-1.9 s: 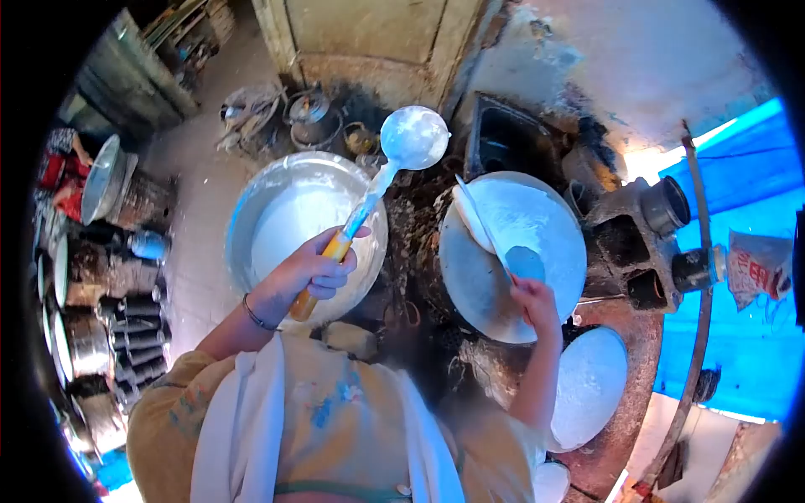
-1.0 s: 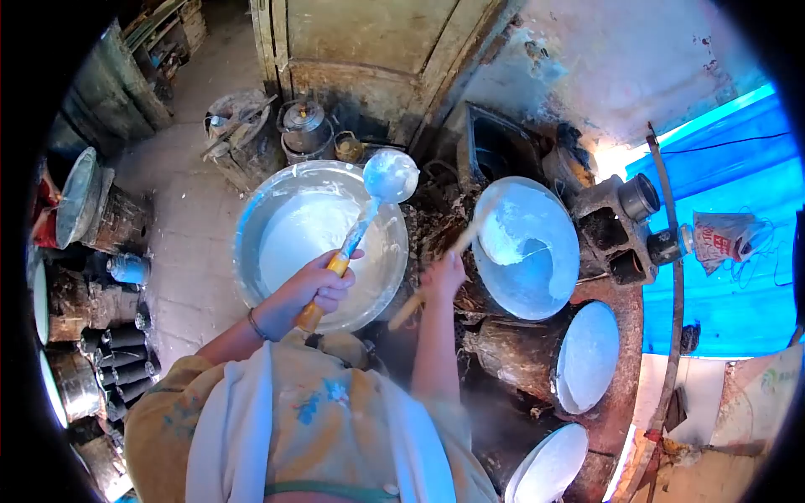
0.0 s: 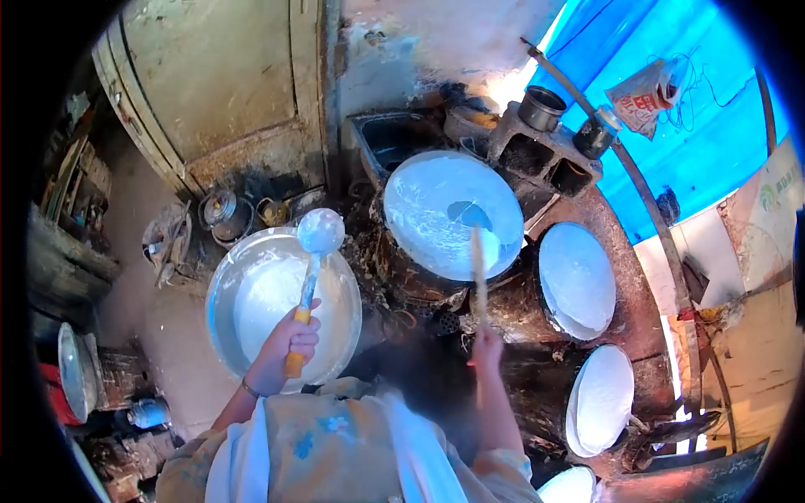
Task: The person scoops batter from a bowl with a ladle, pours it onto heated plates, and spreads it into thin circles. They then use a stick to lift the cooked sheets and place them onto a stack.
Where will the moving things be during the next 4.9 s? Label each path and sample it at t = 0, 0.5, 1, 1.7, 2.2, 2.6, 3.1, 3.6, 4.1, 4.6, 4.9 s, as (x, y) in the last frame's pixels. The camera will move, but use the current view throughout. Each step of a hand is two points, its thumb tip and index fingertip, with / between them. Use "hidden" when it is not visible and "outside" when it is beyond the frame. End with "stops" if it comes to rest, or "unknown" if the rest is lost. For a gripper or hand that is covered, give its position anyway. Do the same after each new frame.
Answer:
metal ladle with yellow handle: (309, 283) (333, 276) (355, 257) (437, 253) (408, 211) (311, 274) (287, 288) (447, 342) (528, 401) (524, 378) (525, 361)
long flat wooden spreading stick: (481, 314) (464, 293) (454, 275) (438, 277) (478, 286) (454, 260) (395, 249) (512, 415) (590, 447) (625, 433) (584, 455)
left hand: (308, 327)/(318, 303) (328, 311)/(339, 297) (346, 311)/(358, 282) (452, 295)/(442, 288) (410, 233)/(417, 228) (308, 313)/(320, 305) (277, 331)/(287, 320) (413, 369)/(430, 367) (499, 426)/(507, 423) (497, 401)/(505, 398) (499, 383)/(506, 382)
right hand: (476, 324)/(479, 317) (460, 285)/(465, 278) (453, 280)/(454, 271) (440, 299)/(435, 290) (483, 283)/(481, 277) (462, 275)/(456, 257) (393, 269)/(398, 256) (502, 413)/(504, 410) (594, 436)/(589, 438) (617, 426)/(611, 426) (585, 447)/(579, 445)

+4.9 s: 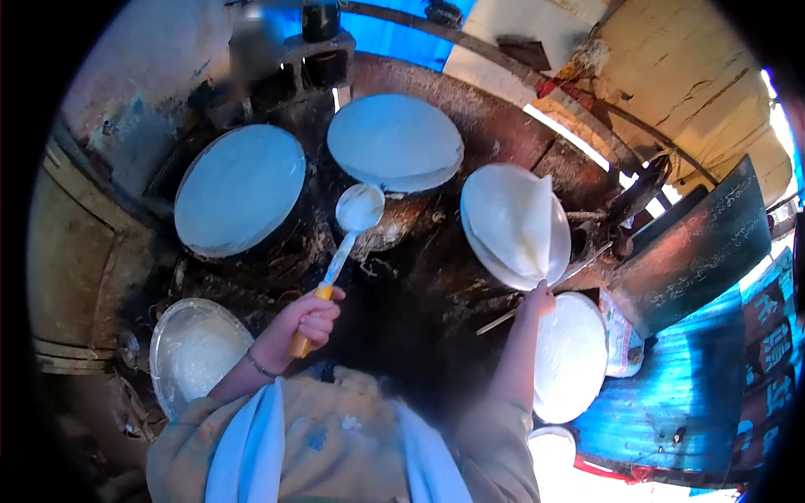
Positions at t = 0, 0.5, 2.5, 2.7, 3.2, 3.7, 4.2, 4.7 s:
metal ladle with yellow handle: (337, 262) (324, 238) (552, 405) (562, 436) (525, 421) (403, 376) (399, 382) (370, 427)
long flat wooden spreading stick: (548, 289) (472, 234) outside outside outside (568, 360) (460, 363) (426, 374)
thin round cooked sheet: (518, 226) (516, 222) outside outside outside stops
left hand: (328, 304)/(337, 296) (319, 281)/(327, 273) (527, 409)/(537, 415) (545, 437)/(553, 443) (502, 434)/(511, 434) (429, 384)/(423, 384) (420, 396)/(419, 394) (415, 446)/(401, 435)
right hand: (542, 281)/(534, 283) (482, 246)/(486, 244) outside outside outside (561, 375)/(560, 367) (470, 373)/(462, 364) (446, 384)/(432, 375)

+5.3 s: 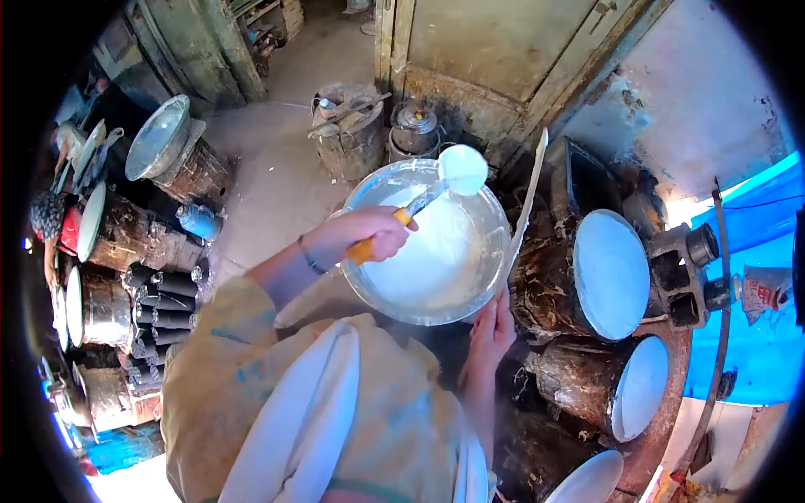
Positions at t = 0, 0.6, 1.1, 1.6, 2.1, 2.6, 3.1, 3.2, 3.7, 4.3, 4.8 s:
metal ladle with yellow handle: (423, 202) (565, 301) outside outside (611, 487) (620, 467) (635, 466) (637, 460) (646, 434) (643, 445) (638, 457)
long flat wooden spreading stick: (506, 270) (545, 356) outside outside outside (556, 502) outside outside outside outside outside
left hand: (403, 234)/(417, 227) (531, 331)/(545, 325) outside outside (599, 483)/(607, 481) (611, 460)/(618, 454) (620, 468)/(622, 461) (622, 462)/(623, 457) (625, 446)/(628, 439) (623, 457)/(627, 448) (620, 466)/(623, 460)
right hand: (488, 305)/(498, 288) (520, 383)/(541, 376) outside outside outside/(553, 501) (555, 499)/(552, 500) outside outside outside outside outside

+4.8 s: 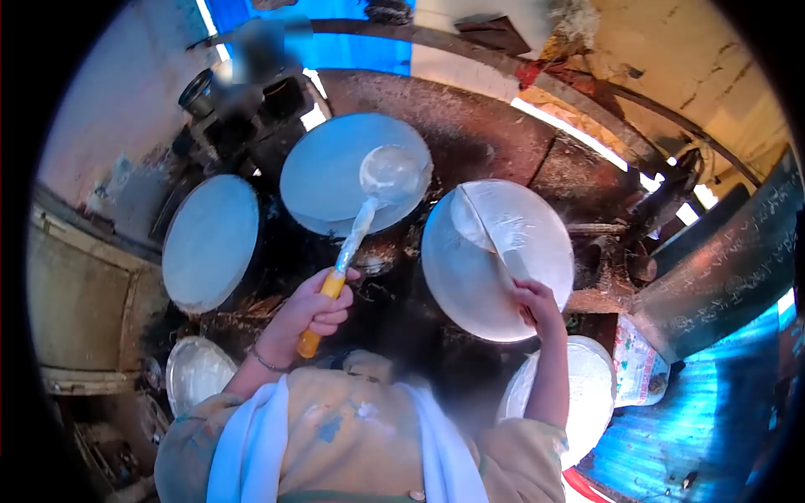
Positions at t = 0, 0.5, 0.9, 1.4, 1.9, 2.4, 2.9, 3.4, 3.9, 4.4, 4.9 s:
metal ladle with yellow handle: (353, 241) (336, 246) (348, 259) (330, 276) (246, 315) (262, 318) (310, 319) (356, 333) (393, 306) (452, 302) (417, 261)
long flat wooden spreading stick: (507, 274) (510, 292) (502, 294) (485, 307) (428, 333) (475, 358) (512, 351) (481, 321) (498, 347) (454, 331) (501, 321)
left hand: (338, 306)/(352, 276) (333, 307)/(345, 279) (344, 319)/(355, 290) (324, 332)/(336, 307) (246, 364)/(258, 341) (256, 369)/(270, 348) (294, 367)/(310, 346) (325, 380)/(345, 361) (362, 354)/(389, 332) (453, 351)/(445, 335) (423, 282)/(426, 279)
right hand: (528, 296)/(524, 288) (526, 315)/(522, 310) (521, 311)/(517, 303) (490, 322)/(488, 312) (423, 330)/(418, 332) (464, 356)/(457, 363) (506, 348)/(500, 351) (479, 324)/(484, 314) (492, 345)/(492, 337) (446, 349)/(449, 336) (500, 327)/(503, 314)

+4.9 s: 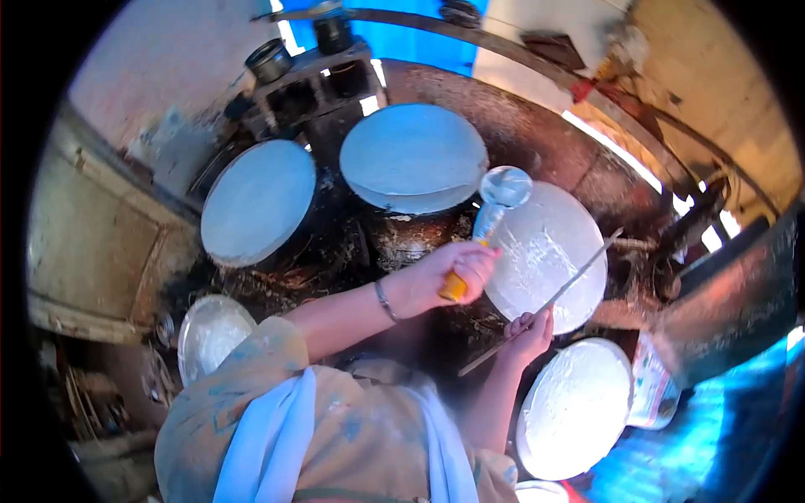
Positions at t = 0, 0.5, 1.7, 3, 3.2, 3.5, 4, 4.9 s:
metal ladle with yellow handle: (484, 230) (426, 253) (469, 408) (348, 451) (370, 436) (345, 383) (365, 429) (272, 450)
long flat wooden spreading stick: (543, 307) (537, 284) outside outside outside (508, 452) (421, 429) (364, 436)
left hand: (487, 251)/(490, 248) (399, 284)/(419, 283) (428, 414)/(445, 419) (331, 470)/(345, 465) (375, 458)/(377, 451) (361, 403)/(360, 402) (376, 444)/(375, 443) (286, 472)/(287, 457)
right hand: (543, 312)/(545, 301) (535, 309)/(537, 291) outside outside (539, 500)/(543, 496) (495, 460)/(502, 453) (430, 446)/(427, 433) (385, 460)/(381, 445)

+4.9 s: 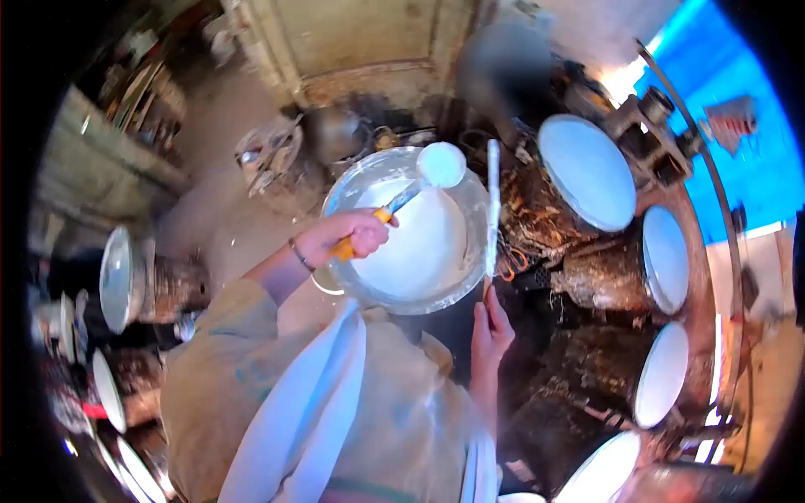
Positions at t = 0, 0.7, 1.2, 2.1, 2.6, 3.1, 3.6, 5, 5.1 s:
metal ladle with yellow handle: (401, 200) outside outside outside outside outside outside outside outside
long flat wooden spreading stick: (489, 270) outside outside outside outside outside outside outside outside
left hand: (385, 232)/(399, 222) outside outside outside outside/(538, 502) outside outside outside outside
right hand: (479, 309)/(493, 291) outside outside outside outside outside outside outside outside

